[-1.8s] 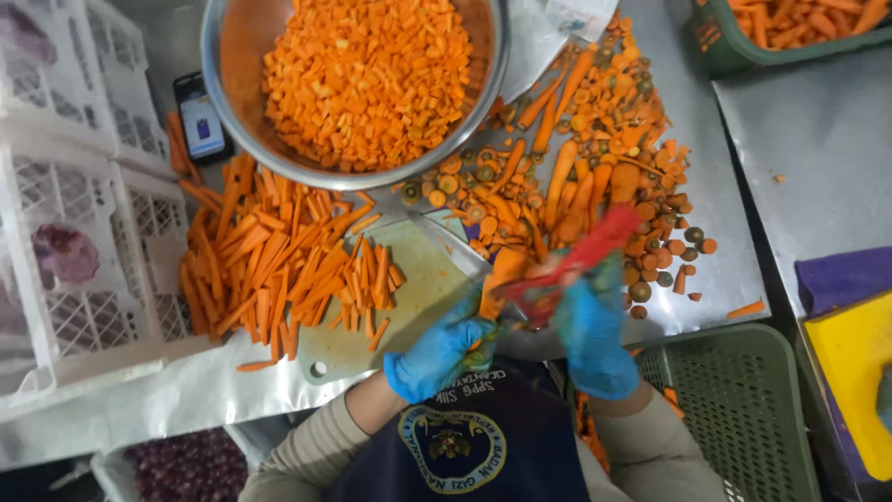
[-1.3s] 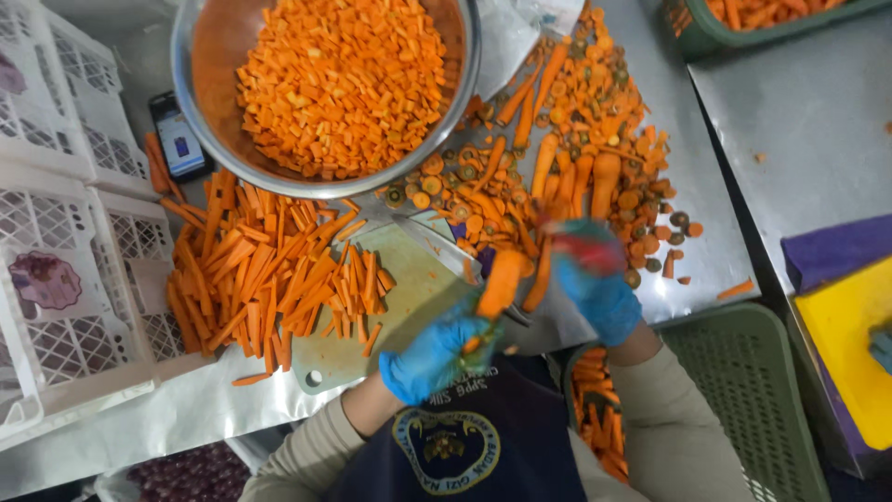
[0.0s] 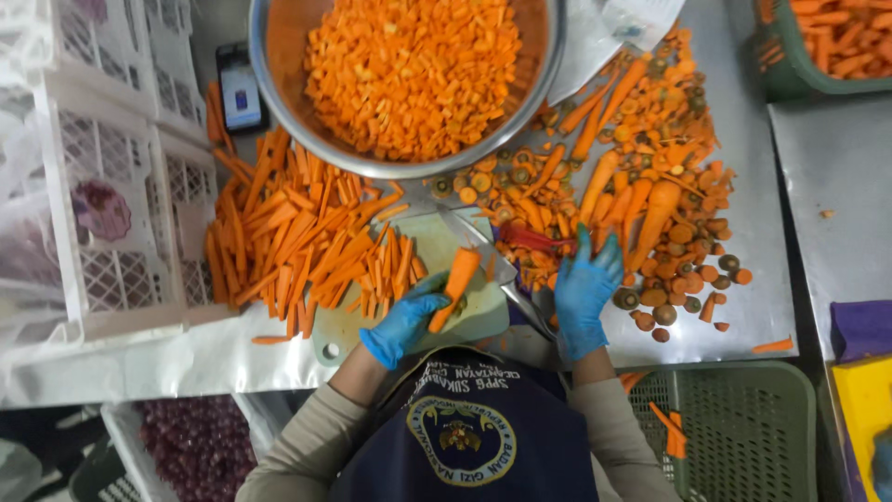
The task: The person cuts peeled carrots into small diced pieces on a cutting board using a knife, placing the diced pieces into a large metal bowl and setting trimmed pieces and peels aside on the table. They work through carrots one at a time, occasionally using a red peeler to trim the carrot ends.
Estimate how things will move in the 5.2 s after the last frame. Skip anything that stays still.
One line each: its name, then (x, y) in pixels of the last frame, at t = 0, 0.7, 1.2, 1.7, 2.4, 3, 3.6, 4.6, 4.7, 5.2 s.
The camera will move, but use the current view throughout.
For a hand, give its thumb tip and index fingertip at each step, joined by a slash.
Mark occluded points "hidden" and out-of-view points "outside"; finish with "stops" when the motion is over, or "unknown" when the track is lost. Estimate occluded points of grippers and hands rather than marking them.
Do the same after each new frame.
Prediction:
peeled carrot: (454, 286) (466, 273) (463, 275) (460, 294) (464, 284) (469, 289) (504, 294) (507, 293) (515, 286) (488, 289)
red peeler: (534, 238) (553, 249) (553, 249) (553, 249) (553, 249) (619, 257) (551, 277) (613, 270) (567, 285) (638, 185)
steel kitchen knife: (491, 265) (521, 235) (489, 245) (502, 254) (489, 262) (480, 268) stops
left hand: (444, 302)/(455, 279) (475, 301)/(436, 257) (467, 294)/(471, 261) (442, 318)/(471, 279) (451, 292)/(469, 268) (454, 288)/(474, 269) (492, 306)/(512, 298) (496, 290)/(519, 273) (489, 296)/(507, 279) (477, 293)/(494, 291)
right hand: (563, 258)/(591, 228) (539, 276)/(544, 263) (504, 289)/(502, 272) (518, 298)/(519, 279) (506, 301)/(509, 274) (617, 256)/(621, 248) (545, 280)/(545, 271) (616, 257)/(609, 258) (571, 280)/(578, 266) (634, 171)/(672, 158)

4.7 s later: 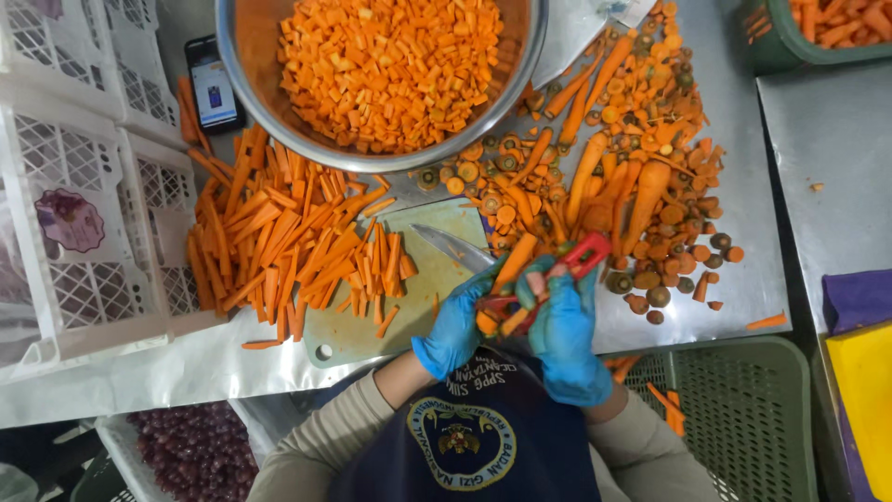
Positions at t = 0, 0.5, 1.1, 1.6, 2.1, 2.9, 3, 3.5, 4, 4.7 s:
peeled carrot: (507, 276) (481, 280) (445, 280) (430, 270) (403, 277) (455, 274) (454, 275) (444, 276) (437, 280) (456, 276)
red peeler: (560, 273) (629, 166) (597, 154) stops
steel kitchen knife: (471, 255) (471, 255) (486, 237) (496, 229) (484, 245) (410, 268) (408, 271) (398, 281) (389, 282) (406, 266)
left hand: (482, 288)/(499, 269) (469, 285)/(487, 282) (446, 289)/(447, 261) (440, 277)/(431, 255) (415, 285)/(402, 262) (456, 281)/(450, 263) (456, 280)/(450, 264) (444, 288)/(433, 267) (446, 293)/(442, 277) (450, 283)/(446, 269)
right hand: (564, 268)/(571, 253) (624, 153)/(662, 137) (520, 272)/(524, 259) (514, 276)/(522, 260) (502, 282)/(510, 274) (481, 315)/(480, 293) (481, 317)/(479, 295) (482, 327)/(480, 297) (474, 324)/(478, 306) (473, 299)/(477, 283)

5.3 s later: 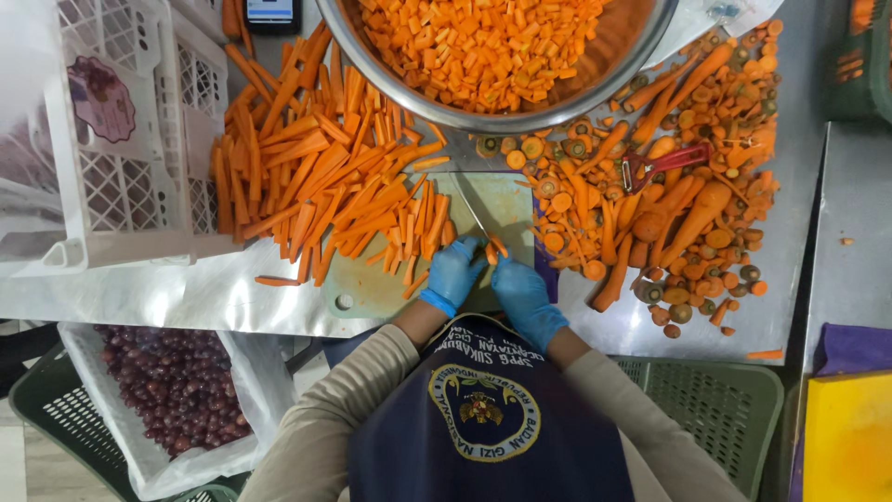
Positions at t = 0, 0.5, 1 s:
peeled carrot: (493, 250) (496, 207) (479, 215)
steel kitchen knife: (484, 227) (525, 215) (506, 219)
lengthwise carrot slice: (502, 247) (538, 176) (538, 176)
left hand: (486, 260)/(482, 243) (500, 238)/(480, 208) (494, 246)/(477, 219)
right hand: (498, 273)/(499, 267) (526, 254)/(536, 241) (516, 264)/(521, 235)

